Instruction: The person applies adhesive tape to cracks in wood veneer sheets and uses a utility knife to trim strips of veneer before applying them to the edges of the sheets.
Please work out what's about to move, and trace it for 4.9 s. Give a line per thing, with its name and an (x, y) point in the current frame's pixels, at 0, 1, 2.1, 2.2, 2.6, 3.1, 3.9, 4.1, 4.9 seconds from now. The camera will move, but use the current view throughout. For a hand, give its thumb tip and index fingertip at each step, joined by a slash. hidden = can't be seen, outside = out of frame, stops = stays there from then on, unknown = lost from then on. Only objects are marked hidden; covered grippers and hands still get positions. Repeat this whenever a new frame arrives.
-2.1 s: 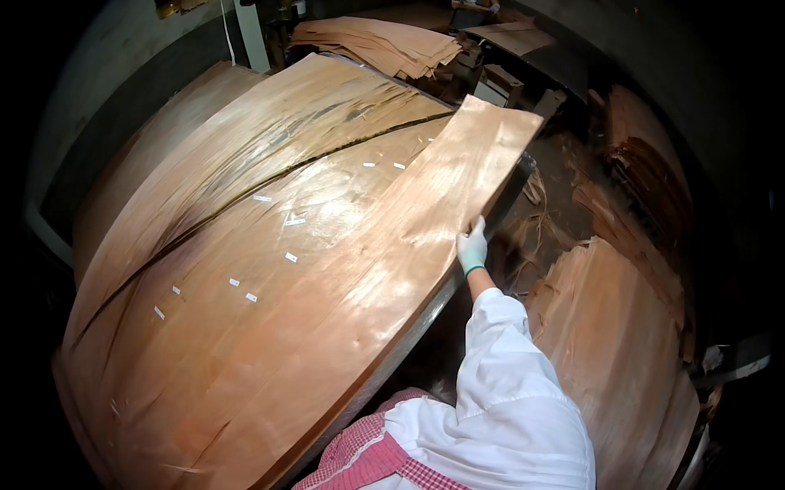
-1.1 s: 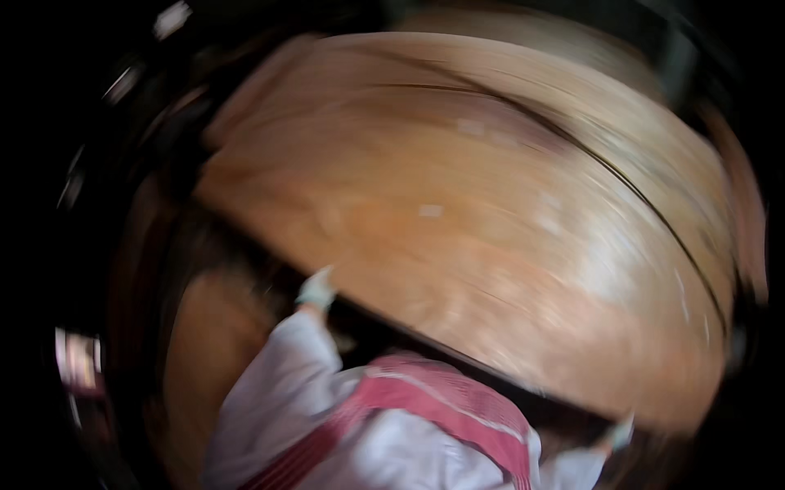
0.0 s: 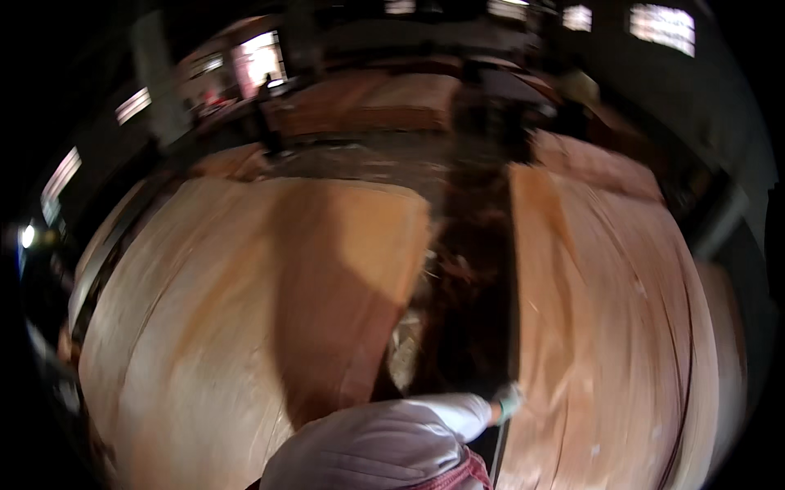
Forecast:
long wood veneer sheet: (546, 410) (535, 246) (537, 249) (550, 254) (539, 224) (537, 214) (542, 237) (542, 239) (524, 210)
utility knife: hidden (544, 254) (520, 237) (528, 239) (525, 236) (524, 238) (524, 243) (526, 238) (538, 209)
left hand: (521, 394)/(518, 393) (459, 292)/(457, 296) (470, 184)/(468, 185) (480, 166)/(479, 167) (515, 167)/(516, 165) (506, 164)/(506, 161) (512, 178)/(511, 180) stops
right hand: (579, 441)/(576, 440) (542, 251)/(542, 252) (516, 234)/(520, 237) (518, 237)/(524, 239) (516, 234)/(522, 237) (516, 237)/(522, 240) (516, 241)/(522, 245) (518, 236)/(522, 240) (532, 207)/(542, 206)

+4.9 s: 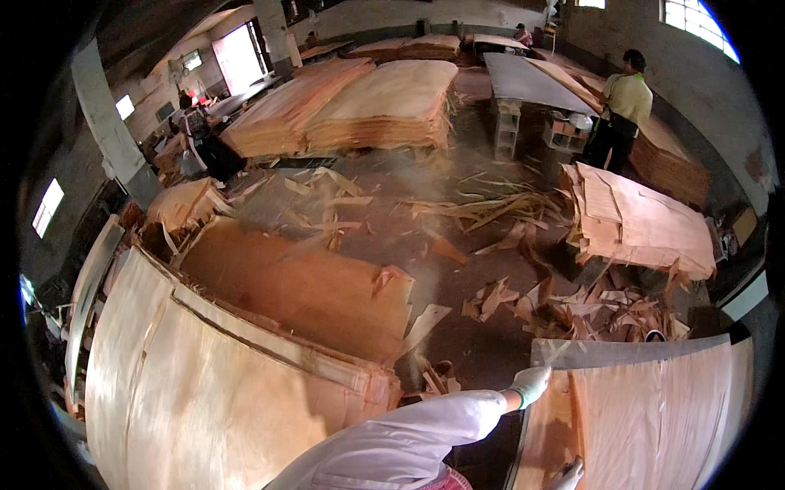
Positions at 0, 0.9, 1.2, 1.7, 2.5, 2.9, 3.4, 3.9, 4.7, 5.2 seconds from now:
long wood veneer sheet: (546, 465) outside outside outside stops
utility knife: (568, 469) (580, 464) (553, 444) (566, 421) (559, 452) outside outside hidden hidden hidden
left hand: (548, 377)/(546, 374) (543, 381)/(536, 374) (542, 380)/(537, 371) (549, 379)/(558, 375) (545, 376)/(557, 370) (544, 430)/(560, 420) outside/(559, 485) outside unknown
right hand: (561, 464)/(579, 458) (580, 461)/(583, 461) (550, 445)/(553, 446) (564, 422)/(568, 424) (559, 453)/(560, 452) outside outside unknown

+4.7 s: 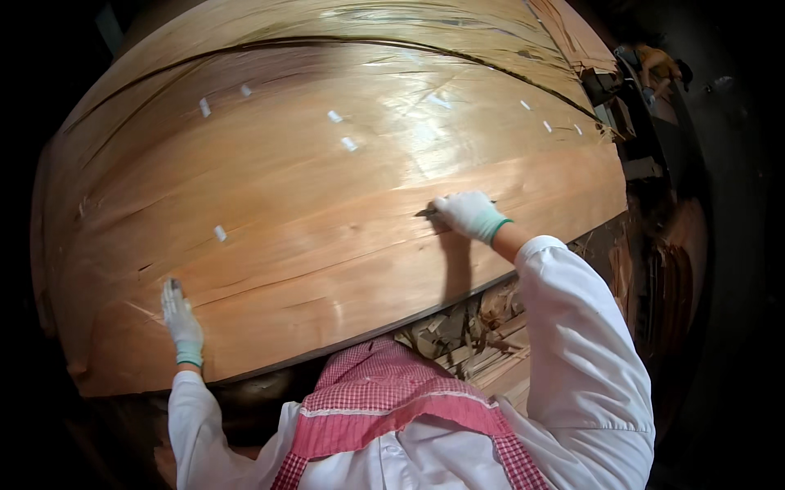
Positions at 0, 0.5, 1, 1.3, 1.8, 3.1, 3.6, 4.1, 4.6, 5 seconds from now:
utility knife: (443, 208) (510, 184) (554, 165) (608, 153) (554, 145) (653, 99) (607, 141) (633, 167) (608, 138) (606, 138)
narrow veneer strip: hidden hidden hidden hidden (490, 175) (350, 71) (406, 181) (406, 181) (406, 181) (541, 152)
left hand: (186, 302)/(175, 282) (393, 222)/(386, 199) (530, 171)/(527, 155) (536, 172)/(534, 156) (539, 164)/(533, 163) (304, 188)/(312, 183) (546, 212)/(542, 205) (597, 179)/(596, 173) (607, 165)/(607, 158) (607, 165)/(606, 158)
right hand: (442, 215)/(443, 209) (501, 189)/(500, 189) (558, 167)/(557, 166) (608, 154)/(605, 153) (560, 150)/(558, 140) (645, 98)/(643, 89) (610, 148)/(608, 137) (629, 167)/(629, 165) (607, 144)/(602, 142) (604, 145)/(602, 145)

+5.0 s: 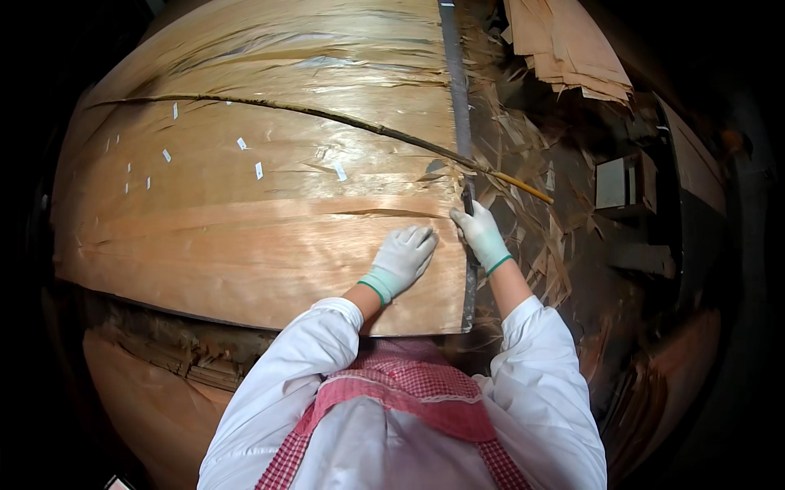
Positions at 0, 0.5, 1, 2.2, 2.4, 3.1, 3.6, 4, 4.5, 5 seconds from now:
utility knife: (467, 201) (458, 204) (475, 181) (230, 156) (173, 353) (83, 245) (77, 220) (84, 224) hidden hidden
narrow veneer strip: (208, 214) (210, 215) (210, 216) (154, 238) (120, 271) (88, 271) (88, 271) (87, 228) hidden hidden
left hand: (431, 251)/(436, 238) (431, 252)/(436, 238) (432, 253)/(437, 241) (257, 264)/(284, 246) (133, 320)/(154, 294) (107, 366)/(105, 359) (85, 286)/(87, 284) (84, 258)/(85, 255) (81, 256)/(82, 254) (65, 262)/(65, 261)
right hand: (452, 212)/(453, 213) (450, 209)/(459, 200) (463, 186)/(464, 184) (236, 185)/(229, 181) (177, 360)/(171, 350) (79, 248)/(84, 247) (77, 228)/(80, 221) (83, 227)/(85, 223) unknown

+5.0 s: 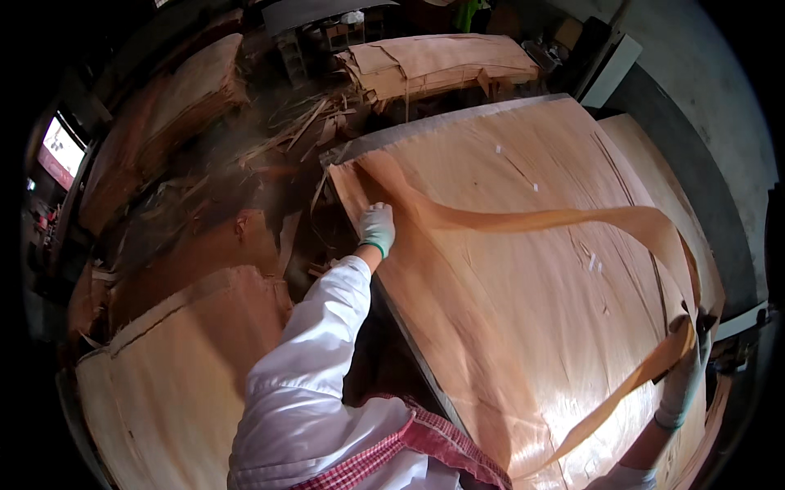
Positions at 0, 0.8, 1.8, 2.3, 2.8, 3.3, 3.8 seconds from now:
utility knife: (697, 328) (449, 248) (422, 239) (422, 238) (422, 240) (419, 237) (431, 234)
narrow veneer strip: (675, 251) (535, 222) (460, 169) (466, 182) (464, 183) (456, 164) (473, 184)
left hand: (387, 218)/(387, 212) (379, 201)/(379, 194) (358, 161)/(353, 162) (360, 166)/(363, 169) (366, 157)/(373, 160) (360, 130)/(363, 133) (389, 106)/(397, 107)
right hand: (696, 335)/(693, 310) (448, 252)/(446, 234) (414, 241)/(420, 215) (413, 238)/(419, 215) (412, 238)/(419, 217) (409, 233)/(414, 213) (424, 232)/(448, 218)

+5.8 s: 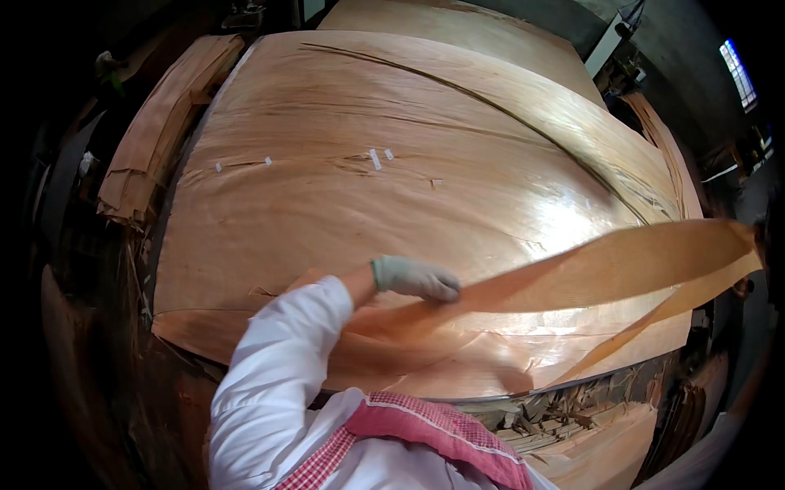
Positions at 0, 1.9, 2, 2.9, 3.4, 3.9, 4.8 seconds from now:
utility knife: hidden (502, 195) (482, 183) (492, 179) (461, 187) hidden (590, 399)
narrow veneer strip: (638, 257) (439, 184) (435, 179) (464, 182) (500, 213) (750, 356) hidden
left hand: (454, 298)/(460, 299) (416, 182)/(404, 167) (416, 183)/(403, 166) (416, 189)/(416, 183) (411, 189)/(407, 193) (471, 382)/(491, 380) (385, 424)/(381, 407)
right hand: (756, 241)/(755, 230) (494, 195)/(494, 192) (479, 185)/(480, 182) (492, 187)/(494, 181) (488, 195)/(490, 192) unknown

